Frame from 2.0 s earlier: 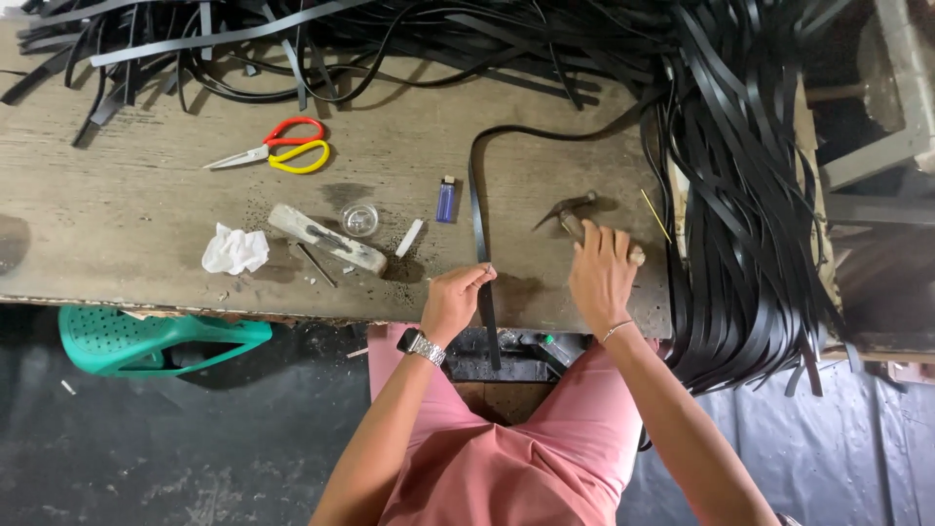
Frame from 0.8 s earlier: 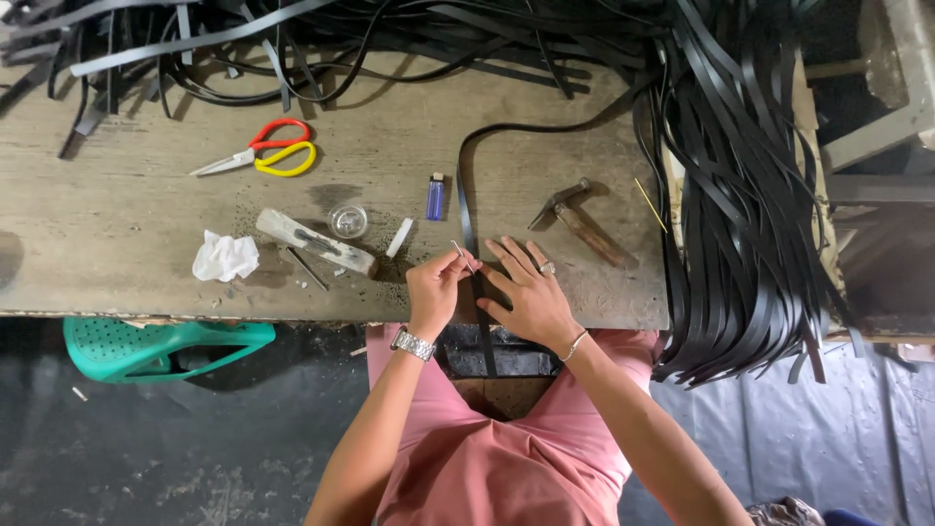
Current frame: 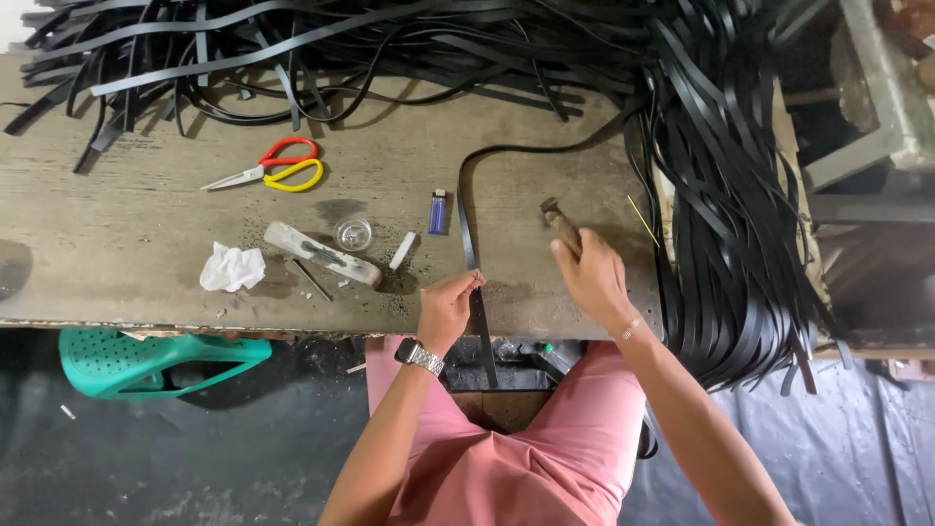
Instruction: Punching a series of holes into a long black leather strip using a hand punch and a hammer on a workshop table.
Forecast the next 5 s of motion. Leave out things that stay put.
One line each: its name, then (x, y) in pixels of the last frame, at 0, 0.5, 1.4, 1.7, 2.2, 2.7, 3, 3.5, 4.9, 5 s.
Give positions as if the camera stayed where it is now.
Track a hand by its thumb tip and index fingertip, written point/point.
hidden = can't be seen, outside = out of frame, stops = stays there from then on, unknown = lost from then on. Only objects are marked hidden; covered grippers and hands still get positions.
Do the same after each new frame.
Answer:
wooden-handled hammer: (568, 235) (543, 269) (566, 235) (566, 235) (566, 235) (571, 238) (540, 262) (508, 283) (566, 244) (566, 244)
thin metal hand punch: (478, 278) (476, 277) (470, 269) (454, 261) (459, 261) (471, 271) (475, 275) (475, 279) (456, 260) (457, 260)
left hand: (469, 280)/(481, 281) (472, 282)/(483, 281) (470, 273)/(476, 275) (452, 259)/(462, 258) (459, 261)/(470, 264) (466, 274)/(475, 280) (469, 278)/(479, 282) (471, 280)/(483, 282) (457, 260)/(468, 264) (458, 260)/(470, 265)
right hand: (559, 244)/(571, 241) (518, 287)/(536, 286) (476, 299)/(474, 265) (476, 305)/(481, 276) (477, 307)/(481, 277) (556, 249)/(572, 232) (528, 280)/(543, 276) (504, 293)/(526, 290) (470, 311)/(480, 274) (470, 311)/(480, 274)

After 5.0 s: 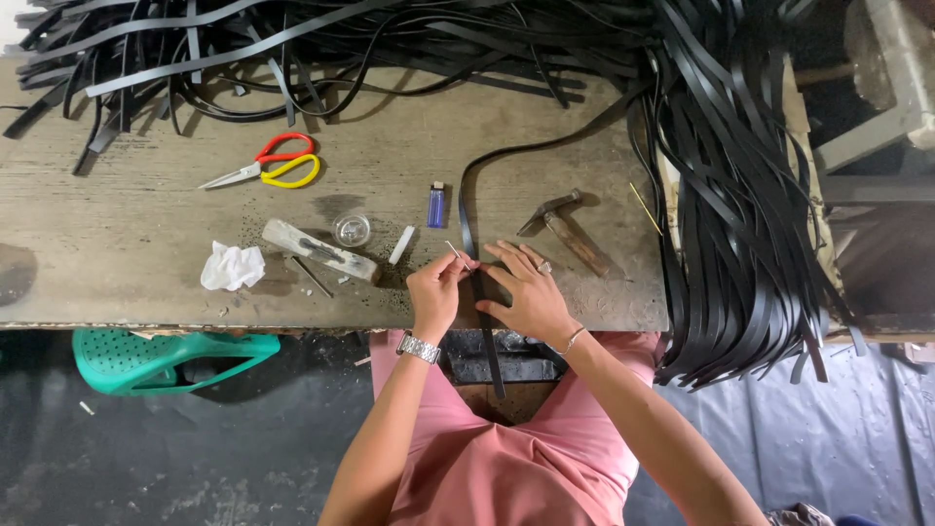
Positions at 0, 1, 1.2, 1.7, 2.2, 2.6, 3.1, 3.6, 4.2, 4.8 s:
wooden-handled hammer: (568, 237) (553, 242) (517, 269) (529, 254) (571, 229) (571, 229) (571, 229) (571, 229) (572, 228) (529, 258)
thin metal hand punch: (457, 256) (475, 266) (477, 269) (477, 262) (475, 263) (446, 251) (462, 254) (465, 253) (475, 261) (477, 261)
right hand: (472, 307)/(482, 269) (544, 257)/(563, 262) (510, 286)/(533, 278) (520, 270)/(539, 271) (500, 276)/(499, 242) (471, 305)/(479, 268) (472, 307)/(479, 266) (473, 305)/(481, 268) (567, 238)/(577, 221) (525, 279)/(537, 257)

